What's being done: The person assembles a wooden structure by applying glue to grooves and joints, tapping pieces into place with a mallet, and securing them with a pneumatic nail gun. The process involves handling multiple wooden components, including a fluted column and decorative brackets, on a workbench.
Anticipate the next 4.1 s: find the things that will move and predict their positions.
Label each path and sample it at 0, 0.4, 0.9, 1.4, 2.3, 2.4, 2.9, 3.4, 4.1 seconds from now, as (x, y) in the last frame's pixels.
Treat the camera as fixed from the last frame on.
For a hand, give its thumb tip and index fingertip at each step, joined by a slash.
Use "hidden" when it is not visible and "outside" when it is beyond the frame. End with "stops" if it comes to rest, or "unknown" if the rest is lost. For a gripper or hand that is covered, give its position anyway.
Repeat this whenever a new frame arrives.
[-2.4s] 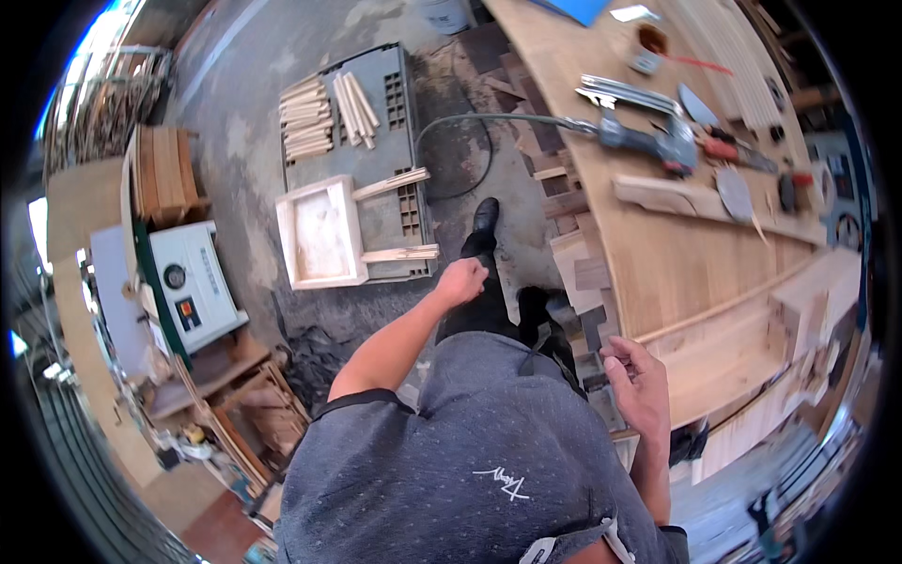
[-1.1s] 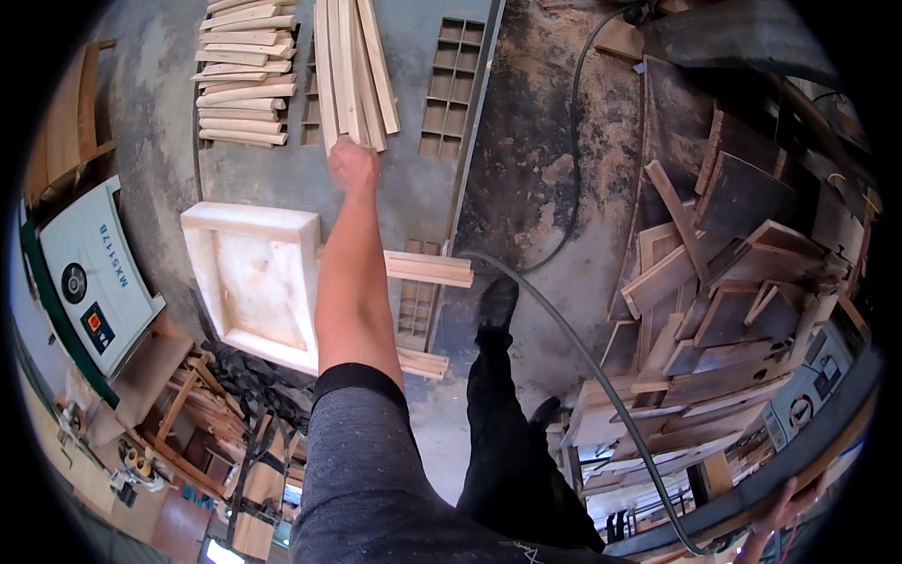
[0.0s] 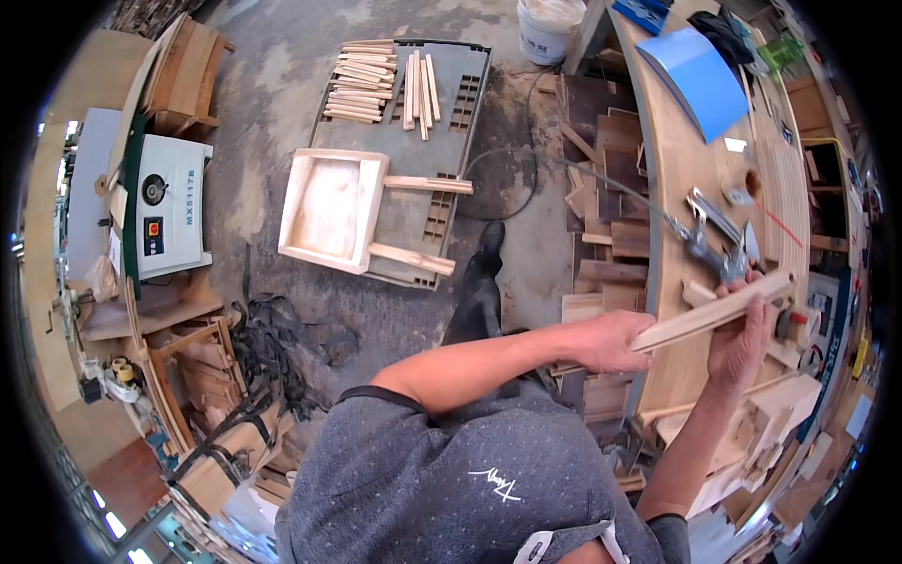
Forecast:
grooved wooden rail: (691, 321) (660, 473) (711, 444) (722, 289) (712, 223) (711, 220) (698, 216) (695, 216) (685, 214)
red-handled glue brush: (778, 223) (778, 223) (778, 223) (778, 223) (791, 218) (787, 217) (773, 204) (787, 208) (790, 216)
left hand: (651, 368)/(642, 351) (617, 494)/(626, 470) (680, 443)/(677, 427) (727, 280)/(714, 310) (717, 198)/(720, 219) (715, 195)/(721, 217) (705, 194)/(707, 214) (702, 194)/(704, 213) (691, 190)/(693, 209)
right hand: (757, 296)/(755, 272) (740, 497)/(753, 469) (755, 460)/(748, 456) (769, 267)/(771, 266) (782, 209)/(773, 209) (780, 209)/(770, 209) (759, 194)/(755, 195) (772, 199)/(769, 199) (776, 208)/(772, 205)

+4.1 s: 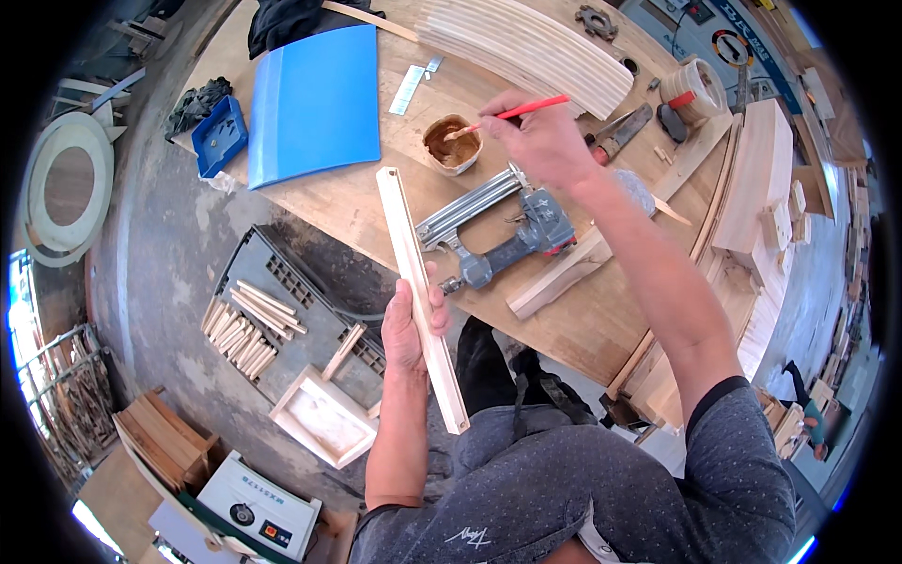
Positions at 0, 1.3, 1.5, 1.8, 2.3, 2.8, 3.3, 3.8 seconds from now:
grooved wooden rail: (420, 299) (438, 293) (438, 294) (440, 293) (440, 292) (428, 297) (363, 275) (349, 273)
red-handled glue brush: (507, 116) (522, 121) (522, 122) (538, 113) (545, 139) (555, 132) (524, 268) (544, 273)
left hand: (396, 280)/(428, 265) (414, 276)/(458, 262) (412, 280)/(459, 265) (417, 281)/(462, 269) (417, 277)/(460, 265) (402, 283)/(449, 270) (301, 248)/(327, 220) (284, 253)/(308, 224)
right hand: (489, 122)/(484, 121) (534, 99)/(528, 112) (536, 99)/(531, 113) (544, 92)/(542, 104) (529, 133)/(525, 130) (574, 108)/(561, 114) (557, 224)/(552, 239) (556, 244)/(557, 252)

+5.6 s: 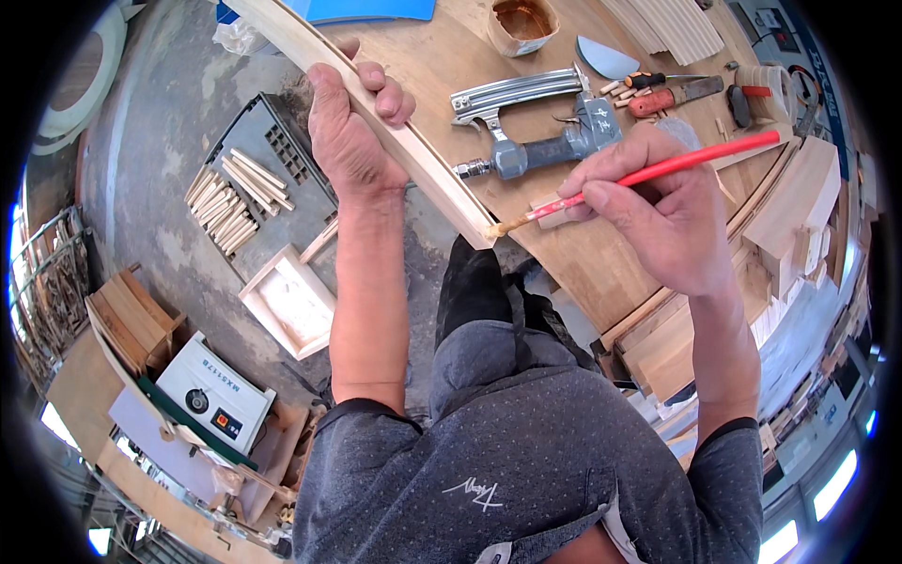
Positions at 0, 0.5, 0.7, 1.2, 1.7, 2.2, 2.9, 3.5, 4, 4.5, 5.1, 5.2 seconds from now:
grooved wooden rail: (371, 106) (370, 117) (377, 116) (458, 90) (551, 117) (566, 158) (614, 192) (677, 194) (692, 223) (679, 220) (688, 234) (684, 231)
red-handled glue brush: (627, 180) (639, 235) (671, 250) (807, 393) (780, 365) (774, 345) (792, 334) (679, 458) (652, 430) (657, 442) (700, 425) (702, 425)
left hand: (308, 71)/(355, 44) (301, 81)/(348, 52) (312, 66)/(360, 40) (427, 28)/(479, 21) (550, 39)/(592, 46) (577, 82)/(611, 80) (643, 127)/(664, 123) (732, 144)/(733, 157) (759, 185)/(753, 187) (746, 181)/(740, 182) (753, 200)/(747, 202) (748, 194)/(744, 198)
right hand: (594, 186)/(592, 181) (622, 233)/(626, 227) (664, 247)/(666, 240) (813, 392)/(812, 384) (786, 359)/(784, 355) (780, 345)/(776, 340) (798, 337)/(792, 330) (692, 461)/(684, 463) (666, 434)/(656, 433) (670, 446)/(663, 444) (704, 425)/(695, 429) (705, 424)/(697, 430)

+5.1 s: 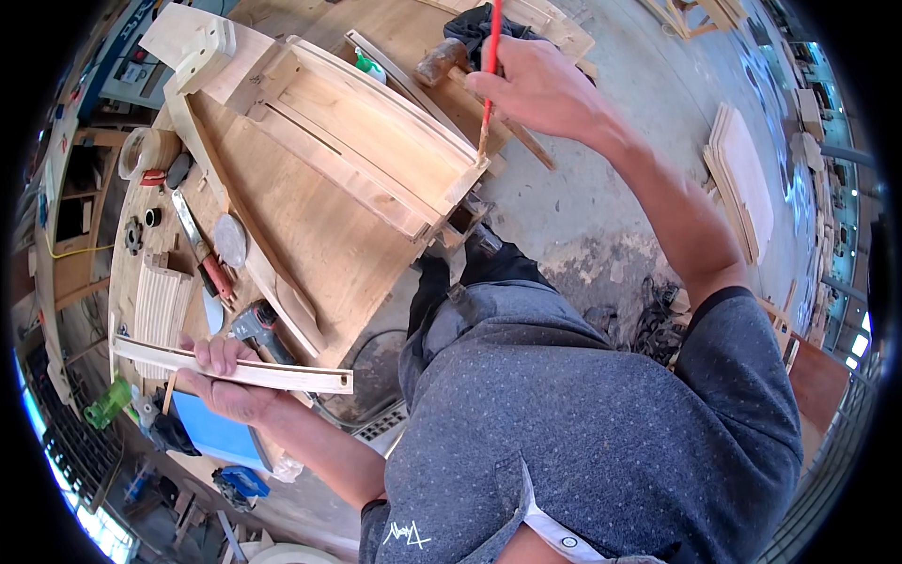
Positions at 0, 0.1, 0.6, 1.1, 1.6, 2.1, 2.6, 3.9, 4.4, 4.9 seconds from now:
grooved wooden rail: (230, 369) (231, 373) (232, 385) (236, 418) (309, 481) (273, 462) (187, 338) (348, 127) (229, 113) (320, 99)
red-handled glue brush: (490, 73) (485, 74) (556, 94) (493, 94) (189, 377) (201, 388) stops
wooden mallet: (454, 68) (454, 68) (454, 68) (454, 68) (454, 68) (454, 68) (454, 68) (456, 86) (453, 90) (457, 59)
left hand: (181, 370)/(185, 336) (183, 376)/(186, 341) (187, 391)/(188, 356) (203, 438)/(195, 406) (295, 496)/(280, 472) (268, 474)/(256, 446) (200, 375)/(190, 289) (325, 89)/(325, 83) (208, 116)/(216, 91) (308, 89)/(322, 91)
right hand: (475, 79)/(502, 80) (469, 82)/(498, 80) (522, 98)/(537, 108) (462, 87)/(470, 95) (194, 393)/(191, 384) (234, 359)/(233, 338) (303, 295)/(271, 287) (485, 113)/(473, 83) (476, 110)/(470, 90) (476, 68)/(464, 68)

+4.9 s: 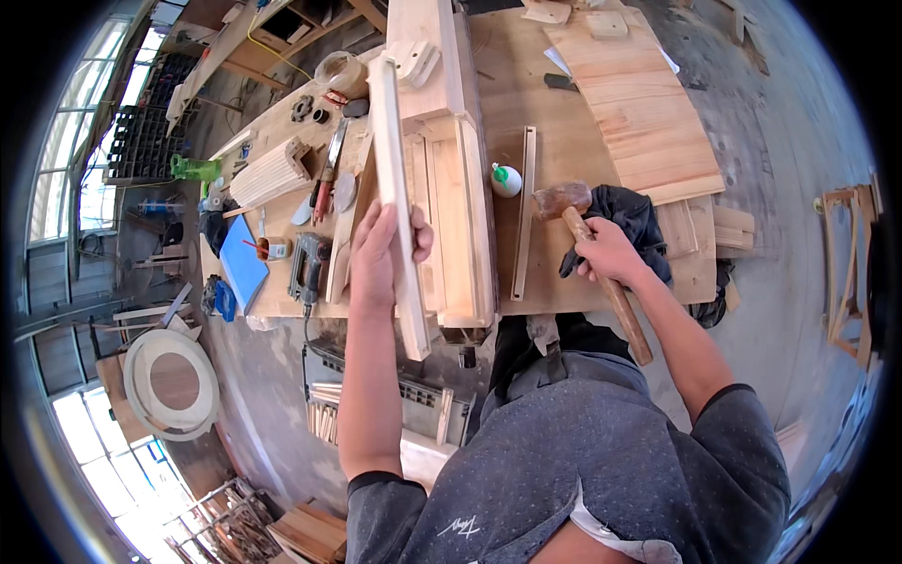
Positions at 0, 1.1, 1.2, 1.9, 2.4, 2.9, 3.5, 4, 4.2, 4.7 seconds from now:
grooved wooden rail: (397, 214) (474, 210) (474, 210) (476, 212) (477, 212) (478, 212) (480, 211) (471, 130) (473, 128) (466, 125)
wooden mallet: (578, 226) (543, 98) (529, 89) (470, 83) (468, 98) (468, 94) (467, 97) (473, 86) (467, 92) (457, 79)
dark cloth rag: (624, 233) (605, 240) stops
left hand: (391, 205)/(409, 205) (477, 218)/(454, 196) (477, 217)/(457, 196) (476, 218)/(462, 200) (478, 218)/(465, 201) (478, 218)/(468, 202) (478, 210)/(469, 201) (482, 134)/(473, 144) stops
right hand: (579, 247)/(579, 235) (562, 137)/(553, 118) (552, 124)/(543, 97) (512, 111)/(497, 78) (510, 114)/(492, 83) (509, 112)/(493, 82) (510, 115)/(491, 86) (512, 111)/(496, 80) (509, 108)/(491, 79) (501, 107)/(482, 75)

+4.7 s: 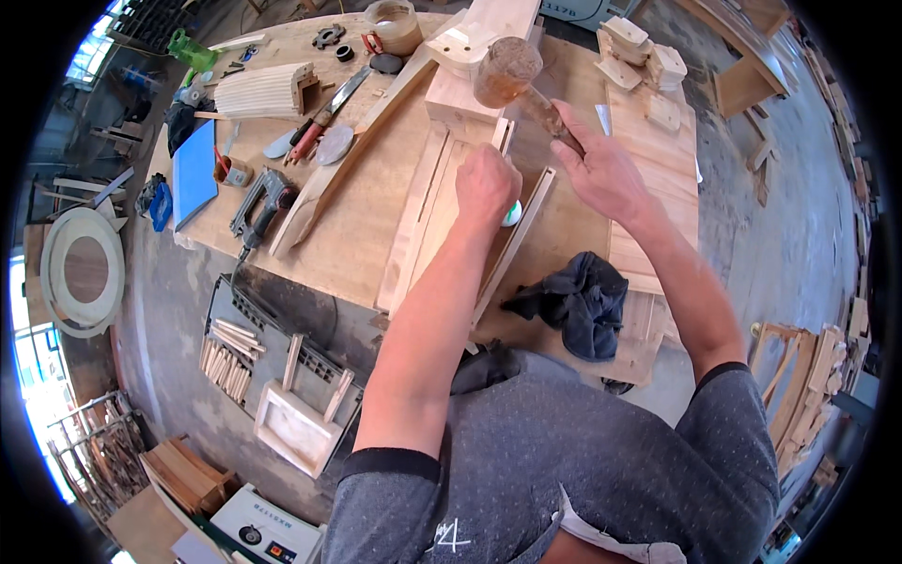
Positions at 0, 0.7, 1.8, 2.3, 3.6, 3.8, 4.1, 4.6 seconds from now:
grooved wooden rail: (500, 141) (508, 151) (475, 255) (472, 239) (474, 233) (478, 235) (481, 237) (467, 236)
wooden mallet: (533, 102) (529, 128) (517, 189) (488, 343) (516, 298) (571, 166) (531, 143) (570, 201)
left hand: (506, 160)/(497, 166) (511, 160)/(499, 167) (487, 237)/(458, 237) (481, 255)/(469, 244) (484, 255)/(467, 236) (488, 243)/(464, 239) (485, 250)/(464, 246) (471, 247)/(449, 240)
right hand: (559, 152)/(555, 110) (560, 157)/(555, 121) (542, 218)/(539, 174) (524, 364)/(513, 323) (542, 330)/(545, 281) (577, 213)/(590, 159) (549, 173)/(556, 135) (566, 222)/(563, 211)

